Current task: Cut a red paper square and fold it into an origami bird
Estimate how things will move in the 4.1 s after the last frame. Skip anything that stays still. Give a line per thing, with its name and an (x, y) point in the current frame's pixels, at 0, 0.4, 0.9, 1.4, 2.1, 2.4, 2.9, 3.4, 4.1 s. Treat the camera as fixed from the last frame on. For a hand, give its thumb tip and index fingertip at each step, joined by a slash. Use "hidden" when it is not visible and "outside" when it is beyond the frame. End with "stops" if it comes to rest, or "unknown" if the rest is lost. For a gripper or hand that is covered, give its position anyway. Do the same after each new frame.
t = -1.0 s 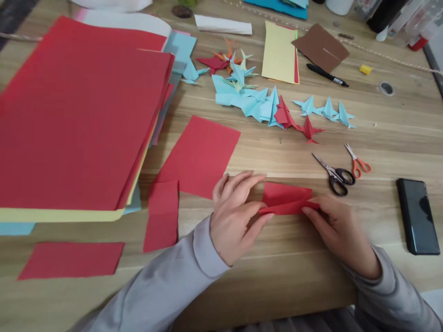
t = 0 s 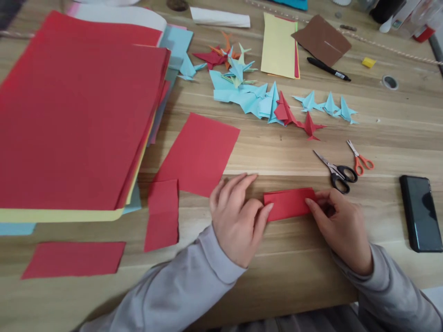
left hand: (268, 206)/(262, 213) (308, 263)/(300, 220) (306, 262)/(299, 215) (307, 264)/(297, 211) stops
right hand: (308, 201)/(312, 200) (309, 199)/(312, 200) (311, 198)/(312, 202) (311, 198)/(313, 202) (311, 198)/(313, 202) (310, 198)/(312, 203) (310, 195)/(322, 191) (310, 194)/(319, 198) (312, 196)/(316, 202)

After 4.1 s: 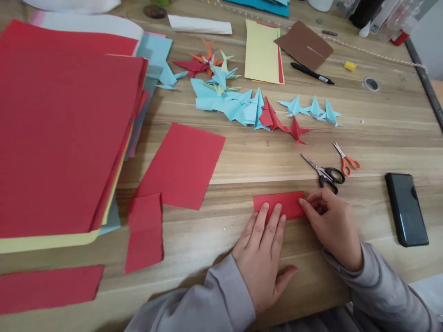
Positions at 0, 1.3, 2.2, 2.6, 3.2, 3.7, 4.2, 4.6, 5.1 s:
small red paper square: (280, 207) (278, 210) (279, 211) (281, 210) (280, 207) (280, 200) (281, 204) (281, 203) (270, 190)
left hand: (298, 268)/(285, 217) (298, 268)/(284, 220) (299, 269)/(285, 221) (299, 272)/(286, 218) (298, 267)/(286, 216) (296, 260)/(284, 210) (264, 248)/(263, 213) (272, 212)/(271, 203) (270, 206)/(268, 199)
right hand: (302, 200)/(306, 205) (302, 209)/(303, 220) (302, 209)/(304, 220) (301, 208)/(305, 219) (304, 208)/(305, 210) (287, 226)/(286, 220) (308, 220)/(300, 217) (284, 224)/(283, 212) (273, 206)/(275, 203)

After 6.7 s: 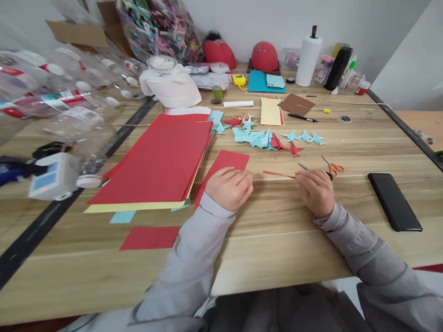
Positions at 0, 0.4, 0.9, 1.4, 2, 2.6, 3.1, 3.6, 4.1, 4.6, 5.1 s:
small red paper square: (280, 174) (272, 182) (288, 189) (283, 198) (280, 207) (278, 202) (283, 190) (291, 209) (290, 203) (302, 187) (291, 200)
left hand: (249, 182)/(254, 179) (273, 180)/(269, 189) (278, 189)/(280, 186) (280, 189)/(274, 189) (278, 185)/(275, 190) (275, 181)/(269, 189) (283, 188)/(275, 191) (292, 204)/(280, 211) (285, 197)/(288, 205) (278, 196)/(281, 203) (284, 196)/(285, 203)
right hand: (300, 181)/(293, 182) (287, 186)/(287, 192) (286, 187)/(289, 196) (289, 187)/(285, 193) (278, 200)/(280, 202) (276, 205)/(279, 203) (283, 192)/(286, 193) (279, 201)/(286, 203) (285, 188)/(293, 194) (300, 173)/(306, 177) (286, 190)/(291, 191)

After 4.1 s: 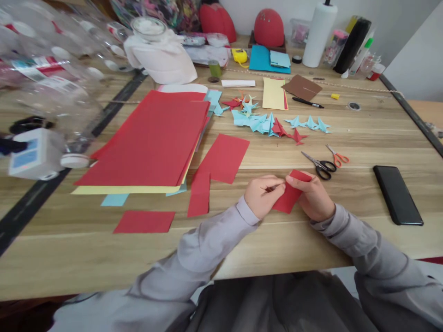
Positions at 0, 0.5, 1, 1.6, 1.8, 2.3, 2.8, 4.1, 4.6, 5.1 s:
small red paper square: (291, 192) (305, 176) (293, 189) (280, 193) (281, 195) (277, 185) (273, 178) (298, 179) (290, 186) (282, 171)
left hand: (286, 185)/(289, 193) (279, 184)/(282, 191) (285, 185)/(285, 192) (282, 183)/(281, 189) (281, 185)/(283, 191) (274, 174)/(275, 181) (266, 168)/(267, 169) (275, 188)/(277, 200) (291, 186)/(289, 186) (279, 173)/(271, 156)
right hand: (287, 176)/(295, 183) (305, 160)/(310, 165) (288, 178)/(293, 180) (286, 186)/(283, 191) (285, 188)/(283, 193) (291, 180)/(292, 183) (288, 178)/(287, 177) (312, 155)/(310, 162) (304, 161)/(297, 166) (290, 179)/(286, 175)

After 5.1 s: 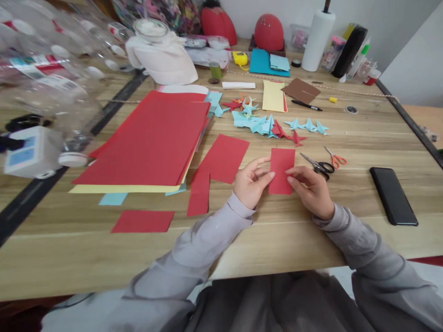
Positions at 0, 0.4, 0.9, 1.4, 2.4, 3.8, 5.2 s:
small red paper square: (282, 172) (285, 170) (283, 172) (284, 174) (290, 177) (281, 189) (288, 194)
left hand: (278, 174)/(271, 157) (279, 178)/(278, 165) (278, 178)/(278, 169) (281, 177)/(278, 166) (284, 179)/(284, 178) (284, 181)/(284, 185) (290, 186)/(282, 197)
right hand: (289, 179)/(285, 176) (290, 178)/(286, 169) (287, 178)/(286, 170) (289, 178)/(288, 173) (303, 162)/(291, 173) (284, 183)/(286, 185) (284, 182)/(284, 183)

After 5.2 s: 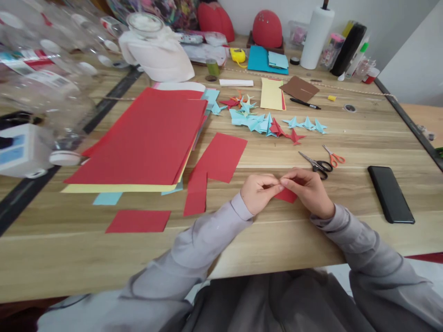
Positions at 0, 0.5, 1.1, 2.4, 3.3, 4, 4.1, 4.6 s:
small red paper square: (286, 193) (288, 191) (289, 185) (279, 199) (289, 188) (283, 176) (283, 175) (277, 187)
left hand: (288, 185)/(280, 196) (284, 186)/(277, 200) (283, 182)/(282, 188) (281, 184)/(280, 196) (291, 187)/(284, 193) (293, 186)/(285, 185) (293, 188)/(284, 187) (283, 173)/(280, 178)
right hand: (282, 181)/(282, 182) (286, 177)/(288, 181) (290, 172)/(290, 177) (279, 186)/(284, 193) (289, 172)/(290, 178) (292, 169)/(292, 178) (292, 168)/(293, 177) (281, 179)/(285, 188)

